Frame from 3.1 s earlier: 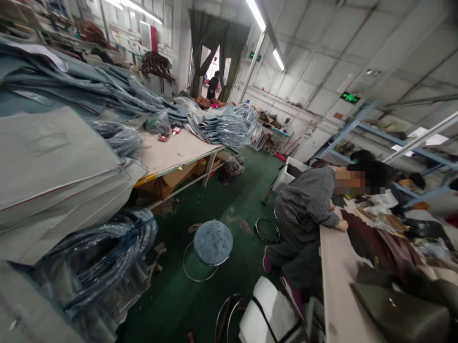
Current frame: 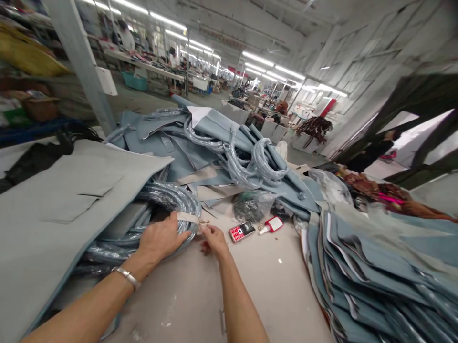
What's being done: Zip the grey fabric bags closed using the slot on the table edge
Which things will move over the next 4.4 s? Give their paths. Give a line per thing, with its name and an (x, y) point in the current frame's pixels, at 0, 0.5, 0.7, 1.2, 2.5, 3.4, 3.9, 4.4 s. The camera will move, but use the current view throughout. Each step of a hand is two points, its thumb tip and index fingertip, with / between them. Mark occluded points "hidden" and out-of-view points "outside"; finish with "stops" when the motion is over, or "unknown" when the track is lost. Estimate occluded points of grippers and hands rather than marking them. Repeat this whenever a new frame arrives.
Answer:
beige fabric tie strip: (189, 218) (194, 219) (196, 220) (200, 229) hidden hidden hidden hidden
left hand: (187, 229)/(174, 219) (187, 227)/(175, 215) (188, 225)/(175, 218) (186, 225)/(175, 217) (184, 219)/(181, 213) unknown
right hand: (201, 227)/(202, 229) (196, 227)/(194, 234) (194, 234)/(195, 242) (195, 246)/(199, 257) unknown

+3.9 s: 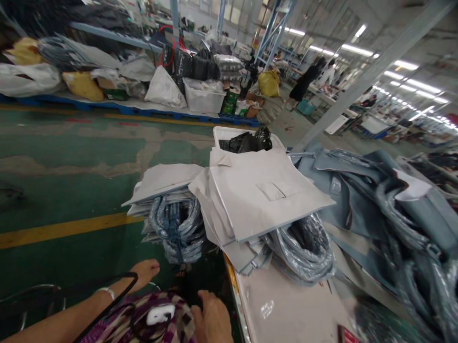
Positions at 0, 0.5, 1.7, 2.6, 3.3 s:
blue fabric tie strip: (174, 229) (174, 229) (171, 247) (175, 250) (175, 253)
left hand: (164, 266)/(157, 271) (161, 239)/(157, 235) (161, 257)/(164, 262) (170, 237)/(169, 238) (176, 265)/(165, 269)
right hand: (199, 311)/(197, 294) (176, 325)/(172, 314) (169, 241)/(165, 254) (171, 247)/(169, 259) (176, 240)/(172, 250)

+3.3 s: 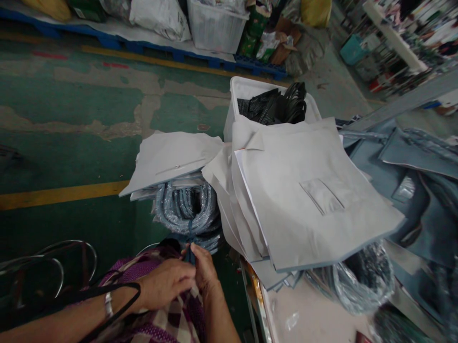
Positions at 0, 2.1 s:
left hand: (196, 288)/(183, 292) (176, 214)/(176, 217)
right hand: (192, 244)/(187, 251) (208, 233)/(201, 237)

